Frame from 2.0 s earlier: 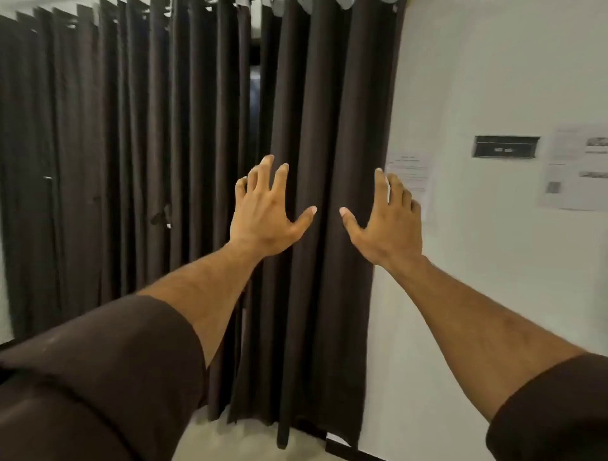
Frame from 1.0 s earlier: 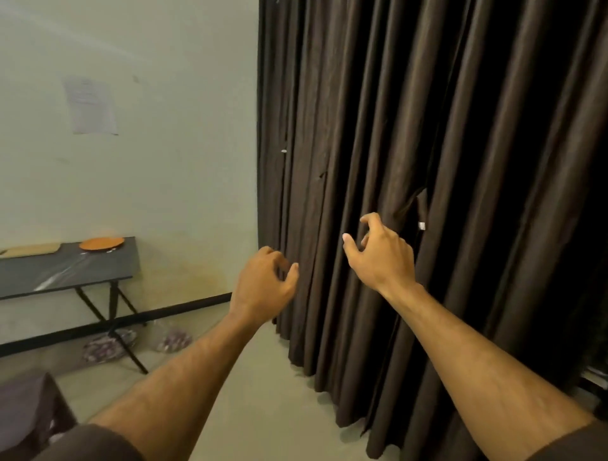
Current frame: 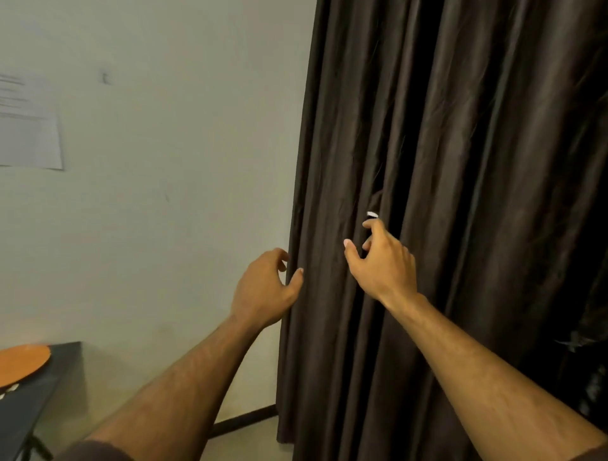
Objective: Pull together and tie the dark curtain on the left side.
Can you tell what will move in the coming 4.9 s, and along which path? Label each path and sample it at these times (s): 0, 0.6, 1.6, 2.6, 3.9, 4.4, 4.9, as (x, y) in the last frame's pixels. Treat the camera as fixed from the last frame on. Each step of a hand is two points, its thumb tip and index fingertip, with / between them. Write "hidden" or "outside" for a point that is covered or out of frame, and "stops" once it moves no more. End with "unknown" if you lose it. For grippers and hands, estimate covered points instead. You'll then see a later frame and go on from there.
dark brown curtain panel: (334, 214) (334, 214) (347, 137) (324, 130) (309, 141) (324, 193) (327, 229)
left hand: (304, 268)/(289, 257) (301, 169)/(288, 155) (310, 171)/(313, 160) (304, 146)/(305, 142) (303, 151)/(304, 141) (292, 179)/(302, 185) (300, 229)/(301, 224)
right hand: (348, 238)/(365, 224) (317, 152)/(333, 137) (339, 142)/(356, 127) (304, 136)/(309, 118) (308, 141)/(306, 114) (314, 195)/(322, 173) (304, 231)/(307, 215)

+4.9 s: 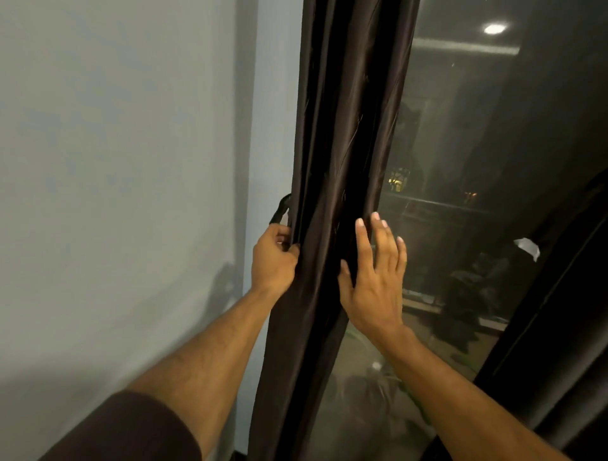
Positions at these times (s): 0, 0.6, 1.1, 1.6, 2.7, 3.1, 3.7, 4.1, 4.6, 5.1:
dark brown curtain panel: (330, 228) (310, 233) (318, 226) (313, 242) (323, 254) (316, 246) (309, 240) (316, 239) (316, 226) (315, 222)
left hand: (294, 246)/(297, 237) (269, 236)/(270, 226) (276, 254)/(281, 228) (273, 250)/(268, 220) (286, 258)/(299, 245) (294, 260)/(299, 236) (300, 255)/(305, 243) (292, 245)/(300, 240) (293, 215)/(298, 218) (334, 214)/(324, 202)
right hand: (343, 260)/(361, 221) (289, 236)/(314, 222) (292, 248)/(288, 250) (313, 259)/(312, 244) (342, 260)/(374, 249) (336, 268)/(334, 261) (296, 236)/(304, 240) (324, 233)/(320, 221) (320, 234)/(310, 240) (313, 238)/(307, 223)

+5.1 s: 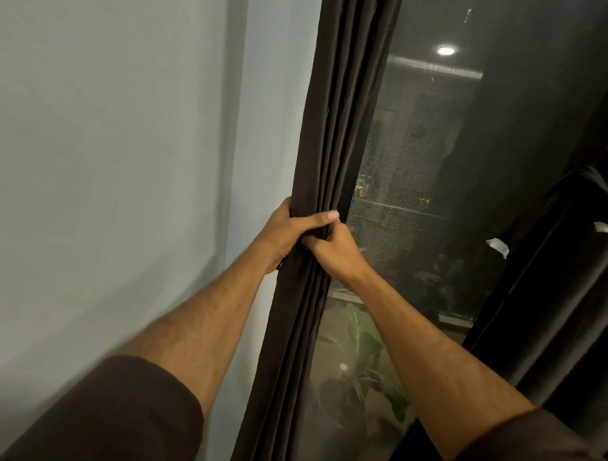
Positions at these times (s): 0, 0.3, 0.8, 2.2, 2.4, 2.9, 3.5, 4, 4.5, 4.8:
dark brown curtain panel: (312, 223) (297, 215) (301, 206) (307, 246) (312, 247) (314, 252) (314, 254) (318, 251) (315, 246) (310, 240)
left hand: (335, 214)/(319, 203) (310, 218)/(310, 213) (314, 216)/(312, 210) (305, 230)/(301, 238) (294, 242)/(297, 241) (310, 249)/(312, 250) (318, 270)/(321, 254) (304, 259)/(315, 261) (314, 248)/(313, 256) (311, 248)/(310, 249)
right hand: (309, 240)/(302, 224) (342, 230)/(331, 219) (321, 212)/(305, 209) (305, 244)/(305, 244) (310, 243)/(305, 243) (310, 250)/(316, 254) (319, 257)/(320, 252) (324, 274)/(325, 270) (326, 245)/(324, 240) (316, 235)/(318, 233)

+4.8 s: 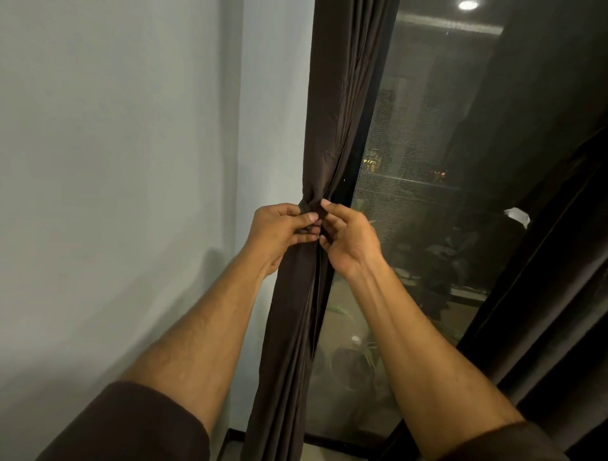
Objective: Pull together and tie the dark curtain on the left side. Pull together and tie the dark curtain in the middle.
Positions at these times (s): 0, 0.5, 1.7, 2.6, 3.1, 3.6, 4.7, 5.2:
dark brown curtain panel: (313, 211) (321, 211) (320, 212) outside stops
dark brown curtain panel: (556, 290) (556, 290) (556, 290) (556, 290) (556, 290) outside outside outside
left hand: (314, 219)/(313, 220) (323, 222)/(324, 216) (296, 218)/(299, 216) (570, 213)/(546, 208) (575, 220)/(585, 208) outside outside outside
right hand: (319, 206)/(322, 204) (329, 209)/(334, 204) (359, 194)/(356, 198) outside outside outside outside outside

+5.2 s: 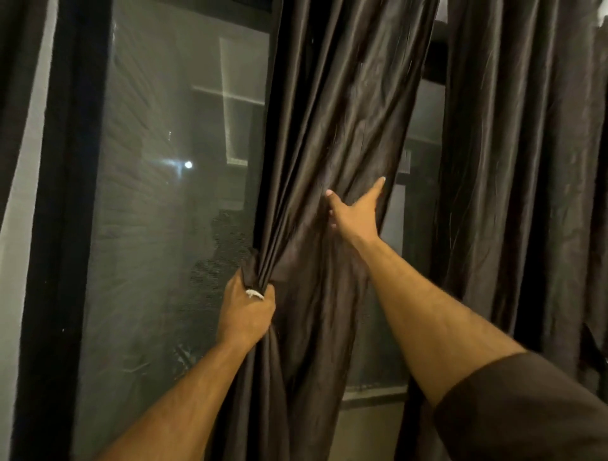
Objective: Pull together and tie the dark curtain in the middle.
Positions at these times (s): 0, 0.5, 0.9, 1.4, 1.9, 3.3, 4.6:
dark brown curtain panel: (318, 238) (275, 214) (211, 209) (197, 237) (217, 297) (210, 327) (200, 341)
left hand: (268, 284)/(251, 263) (250, 282)/(235, 253) (228, 277)/(201, 239) (206, 285)/(171, 246) (224, 294)/(181, 271) (170, 370)/(161, 346) (161, 368)/(164, 346)
right hand: (320, 190)/(381, 177) (324, 135)/(356, 122) (202, 119)/(217, 67) (202, 159)/(220, 101) (252, 246)/(249, 245) (149, 317)/(157, 355) (215, 336)/(217, 343)

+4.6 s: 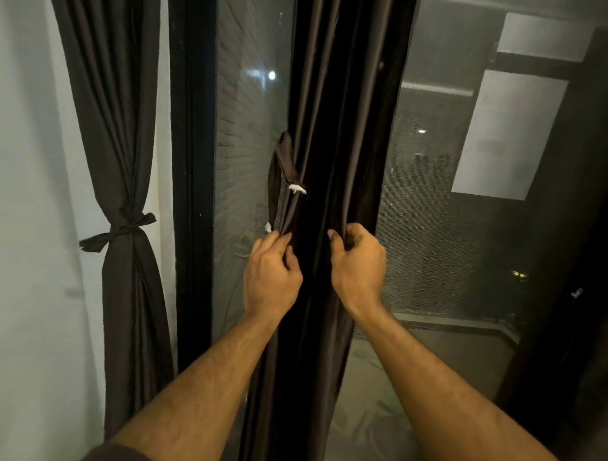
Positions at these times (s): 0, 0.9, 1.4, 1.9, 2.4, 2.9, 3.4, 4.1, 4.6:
dark brown curtain panel: (325, 228) (345, 226) (337, 218) (330, 221) (327, 220) (327, 220) (327, 214) (325, 191) (328, 182)
left hand: (288, 248)/(288, 231) (302, 259)/(311, 242) (325, 248)/(316, 235) (313, 251)/(315, 236) (322, 246)/(304, 232) (313, 251)/(311, 248) (320, 252)/(314, 245) (304, 141)/(311, 147) (343, 149)/(334, 140)
right hand: (334, 227)/(335, 235) (370, 230)/(396, 222) (362, 238)/(350, 228) (330, 228)/(362, 226) (346, 242)/(339, 241) (347, 230)/(362, 228) (332, 219)/(329, 213) (325, 217)/(341, 162) (320, 215)/(313, 181)

